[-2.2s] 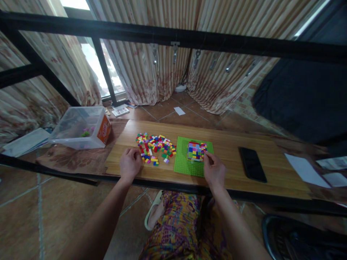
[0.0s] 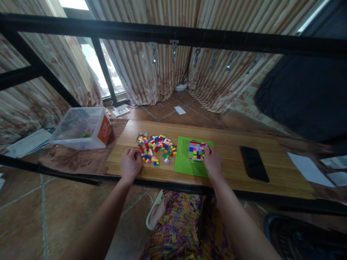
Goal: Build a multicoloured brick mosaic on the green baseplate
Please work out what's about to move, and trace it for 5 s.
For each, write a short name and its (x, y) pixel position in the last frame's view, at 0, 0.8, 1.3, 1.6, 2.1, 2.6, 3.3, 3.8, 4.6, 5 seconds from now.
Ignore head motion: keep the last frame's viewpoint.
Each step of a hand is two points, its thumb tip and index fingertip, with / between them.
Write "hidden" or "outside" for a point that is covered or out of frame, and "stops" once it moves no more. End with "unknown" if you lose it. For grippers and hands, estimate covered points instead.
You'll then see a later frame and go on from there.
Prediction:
right hand: (206, 146)/(203, 148) (206, 142)/(201, 146) (205, 142)/(201, 145) (197, 138)/(200, 137) (191, 140)/(196, 141) (177, 147)/(176, 144) (160, 151)/(158, 148) (161, 152)/(159, 153) (210, 158)/(208, 157) (208, 156)/(206, 156)

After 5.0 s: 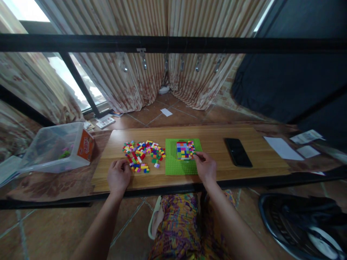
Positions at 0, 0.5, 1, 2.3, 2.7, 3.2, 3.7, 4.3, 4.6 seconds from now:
right hand: (195, 154)/(194, 154) (194, 154)/(194, 155) (195, 154)/(194, 155) (197, 151)/(198, 154) (170, 166)/(169, 167) (155, 164)/(154, 163) (158, 160)/(154, 159) (155, 164)/(151, 163) (153, 154)/(151, 154)

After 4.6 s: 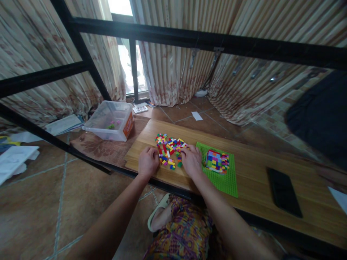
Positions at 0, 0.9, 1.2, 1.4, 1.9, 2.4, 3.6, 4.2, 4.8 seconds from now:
small yellow brick: hidden hidden hidden hidden hidden hidden (185, 152) (232, 170) (227, 170)
right hand: (183, 152)/(179, 151) (179, 159)/(177, 161) (180, 157)/(177, 156) (178, 151)/(177, 149) (176, 149)/(177, 147) (175, 148)/(176, 149) (185, 154)/(182, 151) (233, 171)/(230, 169) (228, 167)/(227, 169)

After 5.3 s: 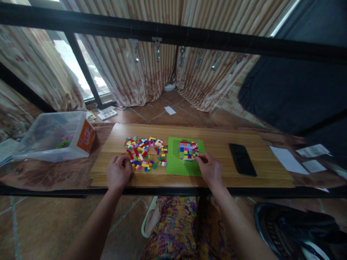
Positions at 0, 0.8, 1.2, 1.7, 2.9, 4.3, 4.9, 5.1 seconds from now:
small yellow brick: (196, 157) (203, 152) (196, 151) hidden hidden hidden hidden hidden
small green brick: hidden hidden hidden hidden hidden hidden (149, 158) (157, 163)
right hand: (197, 156)/(197, 159) (206, 148)/(202, 149) (197, 148)/(195, 150) (199, 149)/(197, 150) (152, 157)/(149, 158) (149, 159)/(147, 159) (148, 159)/(150, 158) (155, 166)/(159, 163)

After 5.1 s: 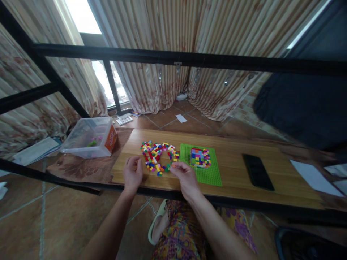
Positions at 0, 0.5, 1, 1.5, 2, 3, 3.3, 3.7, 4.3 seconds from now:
small green brick: (171, 165) (190, 189) (212, 214) (212, 221) (209, 227) (203, 206) (213, 185) (209, 163) (206, 161)
small orange brick: hidden (196, 190) (222, 218) hidden hidden hidden hidden hidden hidden
left hand: (140, 160)/(141, 159) (195, 197)/(192, 192) (212, 221)/(212, 215) (212, 226)/(211, 217) (212, 237)/(205, 227) (206, 215)/(198, 206) (172, 186)/(169, 186) (146, 165)/(146, 165) (144, 163)/(145, 163)
right hand: (170, 167)/(173, 165) (193, 194)/(193, 188) (216, 226)/(215, 215) (211, 227)/(209, 226) (205, 231)/(207, 235) (205, 210)/(202, 209) (216, 187)/(211, 186) (211, 164)/(209, 164) (208, 163)/(206, 163)

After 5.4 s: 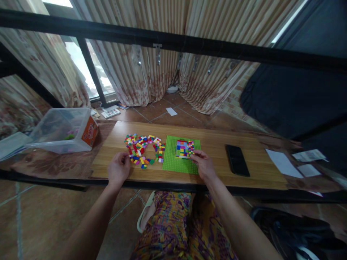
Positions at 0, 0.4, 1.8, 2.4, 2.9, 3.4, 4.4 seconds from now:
green baseplate with brick mosaic: (182, 154) (183, 155) (190, 158) (189, 160) stops
lilac square brick: (160, 160) (160, 160) (160, 160) (160, 160) (160, 162) (171, 164) (170, 169)
right hand: (191, 154)/(194, 152) (185, 146)/(192, 141) (188, 163)/(181, 143) (168, 163)/(167, 156) (160, 163)/(158, 163) (173, 163)/(171, 161) (168, 167)/(169, 165)

